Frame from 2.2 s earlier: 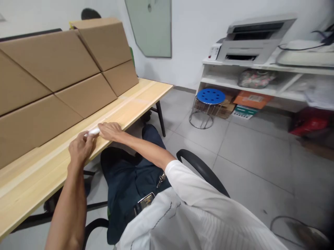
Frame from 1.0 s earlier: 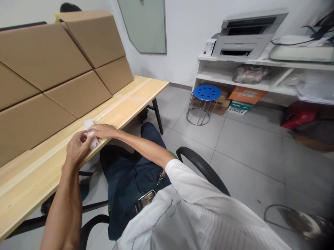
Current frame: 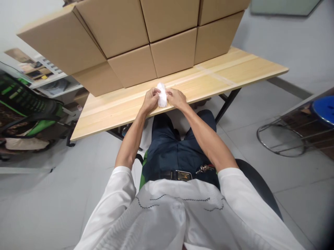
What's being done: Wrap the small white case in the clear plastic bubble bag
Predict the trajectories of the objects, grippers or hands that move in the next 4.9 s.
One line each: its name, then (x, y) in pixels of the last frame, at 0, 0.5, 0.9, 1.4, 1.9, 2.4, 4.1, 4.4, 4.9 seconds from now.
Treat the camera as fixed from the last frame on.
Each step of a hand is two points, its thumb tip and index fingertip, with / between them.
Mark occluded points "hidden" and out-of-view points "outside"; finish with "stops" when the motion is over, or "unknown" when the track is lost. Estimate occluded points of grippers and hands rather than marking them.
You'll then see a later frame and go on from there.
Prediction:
clear plastic bubble bag: (162, 95) (162, 96) (160, 97) (161, 97) (165, 94) (167, 90) (169, 90) stops
left hand: (160, 98)/(159, 93) (159, 98)/(159, 93) (159, 94)/(155, 92) (156, 81)/(157, 88) (159, 93)/(158, 95) (164, 97)/(166, 96) (152, 97)/(151, 92) (149, 98)/(150, 93) (151, 99)/(147, 95)
right hand: (168, 96)/(164, 93) (168, 95)/(163, 91) (165, 97)/(162, 92) (166, 101)/(161, 95) (172, 89)/(167, 91) (174, 82)/(174, 90) (190, 76)/(184, 84) (193, 75)/(189, 85) (193, 76)/(188, 85)

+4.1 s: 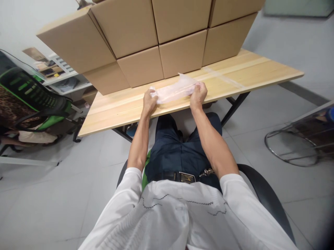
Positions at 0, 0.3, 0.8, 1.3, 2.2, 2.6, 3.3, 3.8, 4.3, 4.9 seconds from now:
clear plastic bubble bag: (175, 90) (177, 90) (177, 89) (175, 91) (173, 92) (174, 94) (171, 96) (171, 95) (165, 98) (169, 98)
left hand: (158, 98)/(157, 92) (155, 98)/(156, 93) (157, 99)/(153, 95) (149, 99)/(150, 97) (139, 105)/(141, 101) (151, 109)/(155, 103) (144, 114)/(147, 113) stops
right hand: (197, 78)/(192, 85) (201, 77)/(196, 86) (201, 78)/(195, 86) (202, 77)/(196, 86) (201, 77)/(195, 86) (201, 81)/(194, 86) (202, 81)/(197, 78) (148, 106)/(146, 102) (185, 92)/(182, 89) (181, 94)/(178, 94)

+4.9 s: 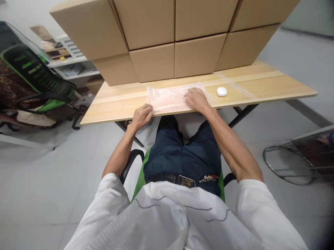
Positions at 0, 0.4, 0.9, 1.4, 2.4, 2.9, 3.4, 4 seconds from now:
clear plastic bubble bag: (176, 98) (178, 96) (173, 98) (174, 95) (172, 113) (173, 117) (158, 117) (154, 112)
left hand: (150, 112)/(152, 113) (152, 115)/(156, 114) (152, 113)/(153, 116) (157, 105)/(145, 90) (142, 61)/(147, 89) (150, 78)/(145, 95) (132, 70)/(137, 85) (126, 78)/(139, 84)
right hand: (188, 96)/(185, 95) (163, 105)/(161, 102) (169, 85)/(167, 88) (174, 56)/(172, 66) (188, 91)/(189, 96) (190, 91)/(199, 100) (188, 105)/(196, 107) (192, 94)/(194, 103)

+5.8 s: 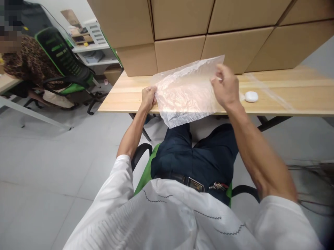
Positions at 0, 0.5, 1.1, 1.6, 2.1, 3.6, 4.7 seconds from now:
clear plastic bubble bag: (187, 92) (192, 99) (193, 100) (193, 99) (194, 101) stops
left hand: (159, 83)/(154, 93) (159, 84)/(156, 93) (164, 82)/(161, 90) (177, 106)/(169, 111) (176, 105)/(170, 112) (180, 112)/(172, 115) (180, 111)/(173, 115)
right hand: (207, 75)/(207, 70) (161, 116)/(165, 113) (171, 113)/(173, 116) (170, 110)/(178, 112) (173, 113)/(179, 115) (178, 118)/(179, 120) (177, 117)/(181, 117)

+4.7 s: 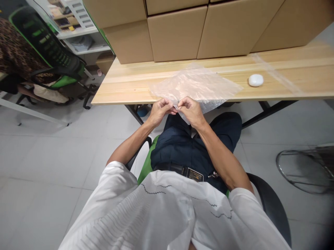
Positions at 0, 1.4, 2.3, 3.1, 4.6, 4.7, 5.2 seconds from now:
left hand: (178, 100)/(170, 106) (179, 102)/(172, 107) (185, 109)/(177, 112) (178, 105)/(174, 110) (184, 112)/(178, 117) (184, 111)/(177, 116) (181, 109)/(175, 119)
right hand: (174, 107)/(179, 107) (175, 104)/(180, 109) (178, 97)/(184, 103) (182, 94)/(184, 101) (183, 119)/(181, 126) (183, 118)/(181, 126) (186, 119)/(182, 125)

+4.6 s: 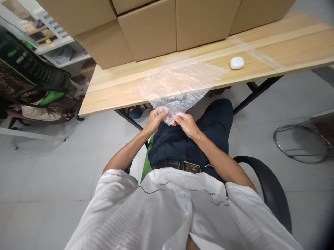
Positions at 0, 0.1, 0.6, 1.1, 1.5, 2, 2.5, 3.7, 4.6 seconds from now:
left hand: (170, 108)/(167, 114) (170, 108)/(167, 113) (167, 106)/(165, 116) (165, 104)/(167, 117) (170, 109)/(167, 119) (172, 108)/(160, 122) (170, 114)/(165, 121) (168, 115)/(165, 117) (167, 113)/(164, 116)
right hand: (171, 115)/(172, 122) (171, 114)/(172, 122) (174, 114)/(172, 121) (175, 112)/(175, 119) (182, 105)/(180, 119) (179, 106)/(180, 114) (162, 112)/(161, 113) (168, 112)/(171, 115) (168, 113)/(170, 116)

